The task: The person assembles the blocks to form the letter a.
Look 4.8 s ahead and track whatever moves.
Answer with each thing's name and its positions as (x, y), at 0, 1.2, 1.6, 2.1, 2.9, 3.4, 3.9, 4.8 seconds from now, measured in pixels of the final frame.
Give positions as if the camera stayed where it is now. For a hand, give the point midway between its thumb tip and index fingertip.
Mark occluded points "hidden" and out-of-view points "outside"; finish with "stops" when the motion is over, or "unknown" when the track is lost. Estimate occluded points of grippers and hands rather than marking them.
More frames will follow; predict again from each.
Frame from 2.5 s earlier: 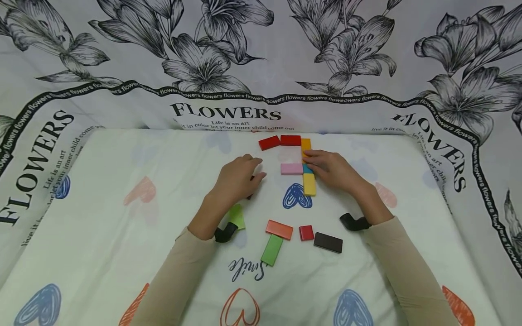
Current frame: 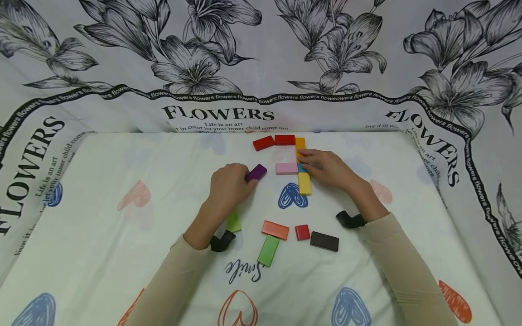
lime green rectangular block: (234, 220) (234, 220) (234, 220) (234, 220) (234, 220) (233, 225) (241, 215) (257, 198)
left hand: (246, 181) (254, 179) (254, 179) (254, 178) (231, 195) (222, 220) (228, 210) (247, 194)

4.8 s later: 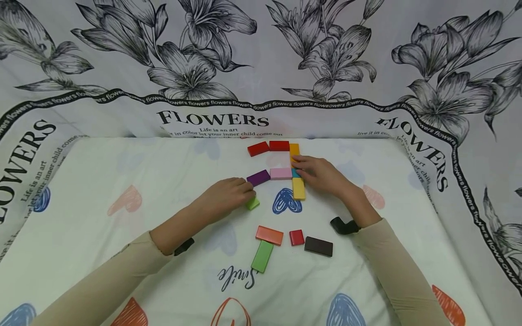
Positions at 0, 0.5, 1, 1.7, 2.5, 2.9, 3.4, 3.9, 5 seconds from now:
salmon orange rectangular block: (269, 235) (269, 235) (269, 235) (269, 235) (269, 235) (269, 235) (269, 235) (272, 235) (267, 222)
left hand: (242, 199) (243, 199) (245, 199) (246, 204) (248, 206) (247, 206) (252, 211) (262, 236) (258, 222)

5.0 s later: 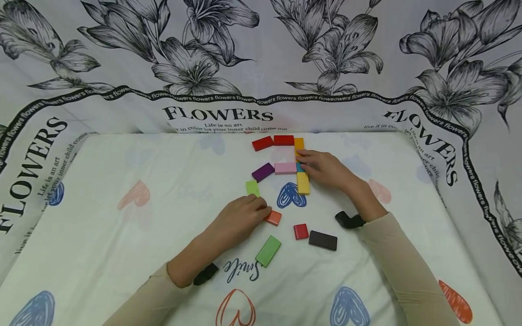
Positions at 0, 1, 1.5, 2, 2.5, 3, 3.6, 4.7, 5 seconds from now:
left hand: (262, 217) (259, 213) (260, 213) (262, 213) (265, 209) (257, 202) stops

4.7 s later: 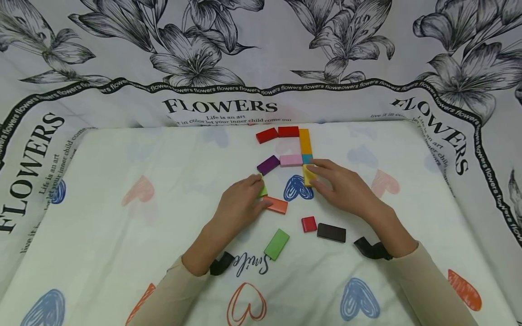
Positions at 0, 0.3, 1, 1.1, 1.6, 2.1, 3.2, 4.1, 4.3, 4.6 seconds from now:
dark brown rectangular block: (331, 233) (331, 233) (332, 232) (332, 232) (332, 233) (331, 233) (328, 202) (327, 204) (323, 202) (323, 202)
right hand: (305, 177) (314, 194) (332, 231) (333, 234) (332, 237) (331, 237) (329, 208) (329, 207) (322, 208) (306, 223)

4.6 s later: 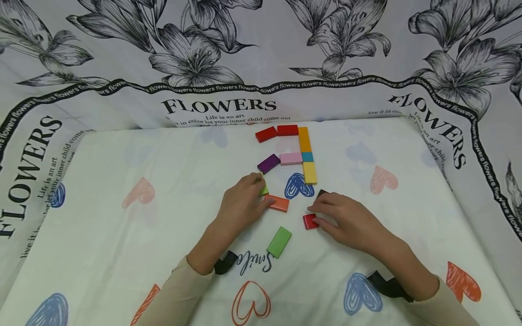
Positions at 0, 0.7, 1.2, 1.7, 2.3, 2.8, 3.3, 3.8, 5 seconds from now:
small red square block: (310, 221) (310, 222) (308, 218) (308, 197) (310, 192) stops
right hand: (308, 220) (305, 228) (303, 223) (304, 201) (306, 195) (307, 194) (307, 194) (285, 225) (280, 244)

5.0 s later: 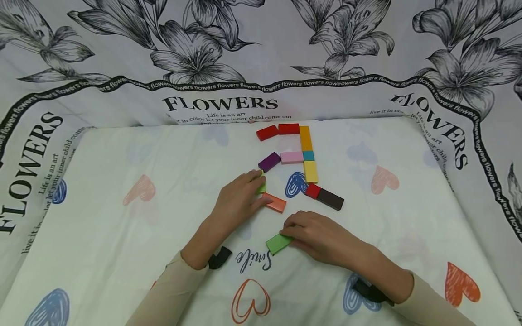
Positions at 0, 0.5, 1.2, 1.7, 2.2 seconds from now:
green rectangular block: (280, 242) (286, 237) (298, 212) (294, 208) (295, 205)
right hand: (280, 243) (286, 238) (299, 214) (295, 208) (295, 205)

